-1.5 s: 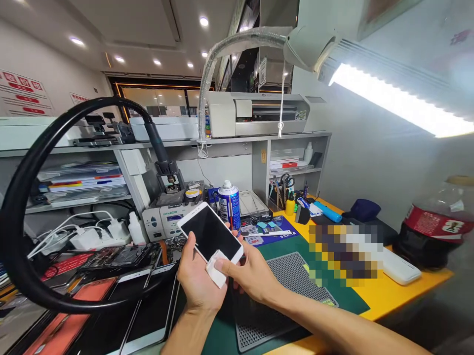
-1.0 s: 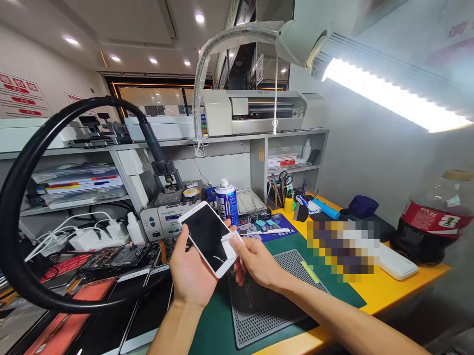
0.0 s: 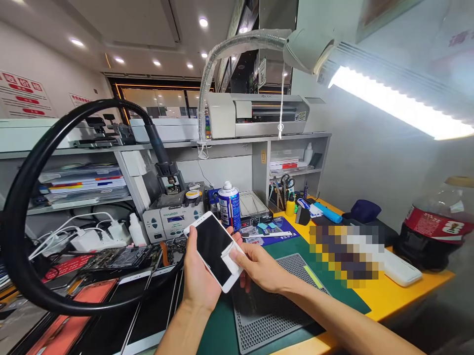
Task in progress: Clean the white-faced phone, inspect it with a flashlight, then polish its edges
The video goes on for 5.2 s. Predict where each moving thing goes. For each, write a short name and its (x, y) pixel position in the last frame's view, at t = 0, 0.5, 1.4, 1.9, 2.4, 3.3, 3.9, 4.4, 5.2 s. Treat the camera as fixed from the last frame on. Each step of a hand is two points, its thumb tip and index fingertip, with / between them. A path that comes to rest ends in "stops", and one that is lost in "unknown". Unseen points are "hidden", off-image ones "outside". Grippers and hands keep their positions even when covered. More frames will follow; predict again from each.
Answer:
white-faced smartphone: (216, 250) (231, 261) (243, 273) (244, 273) (245, 273) (232, 267) (250, 257) (242, 255) (247, 260)
small white cleaning cloth: (230, 258) (236, 260) (234, 248) (232, 247) (248, 228) (246, 280) (253, 223) (238, 264) (253, 224)
left hand: (199, 228)/(224, 225) (213, 229)/(236, 226) (228, 236)/(248, 235) unknown
right hand: (230, 252)/(234, 266) (234, 255)/(234, 242) (235, 240)/(237, 242) (233, 239)/(235, 236) (250, 223)/(249, 248) (245, 281)/(231, 239) (255, 217)/(254, 237) (237, 262)/(242, 230) (256, 218)/(257, 242)

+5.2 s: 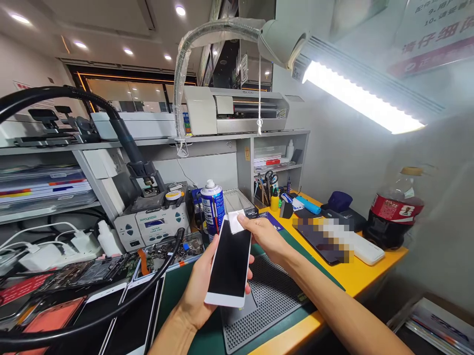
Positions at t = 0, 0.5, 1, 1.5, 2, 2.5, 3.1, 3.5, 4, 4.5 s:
white-faced smartphone: (231, 259) (227, 260) (226, 260) (230, 264) (227, 257) (235, 268) (236, 270) (236, 269) (223, 253) (201, 248)
small white cleaning cloth: (236, 222) (234, 239) (232, 237) (238, 247) (232, 243) (239, 234) (230, 237) (232, 229) (213, 277) (205, 285)
left hand: (223, 236)/(249, 245) (221, 234)/(244, 241) (219, 235)/(242, 242) (223, 236)/(247, 245) (218, 235)/(241, 239) (221, 238)/(253, 259) (217, 236)/(251, 256) (217, 236)/(251, 257) (202, 232)/(233, 232) (182, 235)/(210, 225)
right hand: (239, 215)/(242, 239) (232, 233)/(234, 242) (231, 230)/(234, 243) (235, 247)/(236, 240) (227, 238)/(231, 243) (233, 235)/(235, 228) (227, 233)/(235, 233) (230, 225)/(235, 229) (208, 275)/(236, 213) (200, 289)/(209, 261)

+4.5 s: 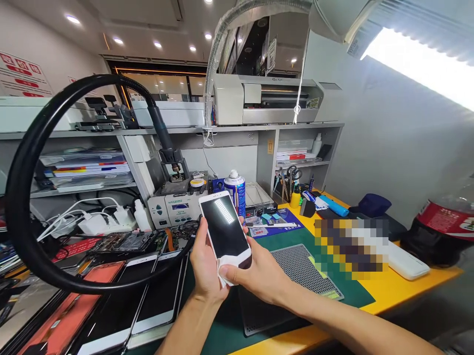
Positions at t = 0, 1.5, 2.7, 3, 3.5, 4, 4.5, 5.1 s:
white-faced smartphone: (225, 234) (226, 232) (230, 228) (230, 230) (225, 232) (237, 237) (231, 240) (239, 242)
small white cleaning cloth: (227, 268) (227, 264) (230, 257) (241, 236) (235, 255) (234, 243) (244, 240) (233, 248)
left hand: (208, 219)/(234, 213) (210, 219)/(236, 214) (215, 222)/(239, 214) (214, 219)/(236, 210) (207, 215)/(237, 213) (216, 221)/(235, 213) (213, 219)/(236, 213) (220, 223)/(239, 216)
right hand: (223, 271)/(230, 247) (222, 263)/(227, 255) (225, 254)/(232, 256) (242, 230)/(246, 262) (231, 247)/(237, 255) (232, 237)/(238, 231) (243, 231)/(242, 241) (231, 244)/(243, 234)

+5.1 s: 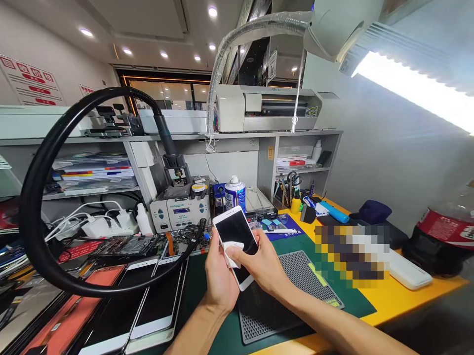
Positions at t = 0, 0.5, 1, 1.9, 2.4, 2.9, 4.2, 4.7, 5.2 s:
small white cleaning cloth: (233, 253) (247, 238) (244, 248) (248, 236) (242, 253) (234, 264) (256, 223) (245, 239) (239, 255)
right hand: (231, 249)/(243, 239) (246, 232)/(245, 247) (241, 239)/(247, 249) (246, 229)/(256, 248) (235, 251)/(238, 243) (229, 265)/(237, 232) (256, 216)/(254, 247) (243, 234)/(243, 245) (235, 246)/(242, 279)

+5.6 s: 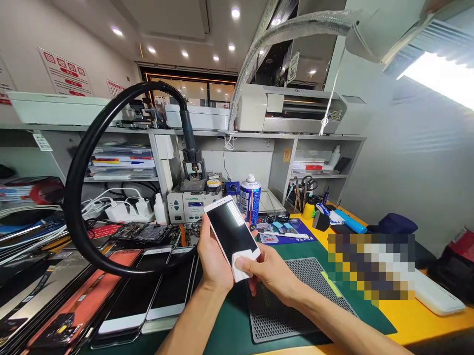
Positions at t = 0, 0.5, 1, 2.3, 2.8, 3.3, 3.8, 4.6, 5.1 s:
white-faced smartphone: (232, 236) (237, 235) (233, 235) (254, 252) (249, 246) (265, 262) (255, 254) (255, 254) (265, 264)
small white cleaning cloth: (241, 264) (237, 269) (253, 252) (253, 252) (248, 280) (264, 225) (248, 259) (246, 256) (260, 224)
left hand: (209, 214)/(235, 211) (218, 216)/(246, 216) (215, 213)/(244, 213) (245, 221)/(265, 229) (239, 217)/(258, 220) (254, 228)/(279, 240) (235, 219)/(263, 225) (237, 221)/(266, 228) (257, 229)/(273, 228)
right hand: (237, 260)/(244, 263) (232, 266)/(243, 271) (254, 243)/(257, 272) (250, 249)/(257, 247) (246, 280)/(245, 265) (262, 220)/(266, 224) (242, 258)/(243, 242) (242, 254)/(247, 235) (263, 218)/(263, 237)

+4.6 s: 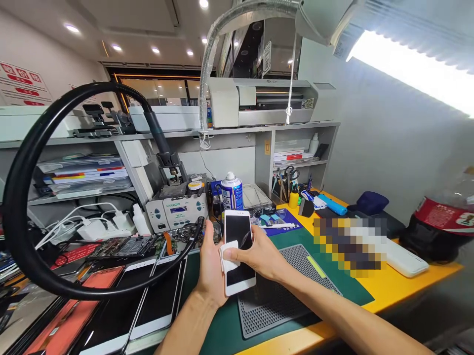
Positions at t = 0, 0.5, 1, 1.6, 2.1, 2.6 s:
white-faced smartphone: (239, 251) (249, 260) (244, 255) (229, 246) (214, 240) (211, 238)
small white cleaning cloth: (230, 255) (242, 221) (252, 217) (242, 238) (237, 251) (223, 266)
left hand: (218, 221)/(249, 224) (238, 226)/(256, 222) (230, 224)/(259, 236) (215, 218)/(238, 216) (192, 217)/(225, 217) (186, 220)/(217, 214)
right hand: (224, 254)/(231, 234) (243, 215)/(246, 233) (254, 212)/(253, 237) (238, 232)/(241, 242) (231, 245)/(236, 274) (216, 263)/(227, 276)

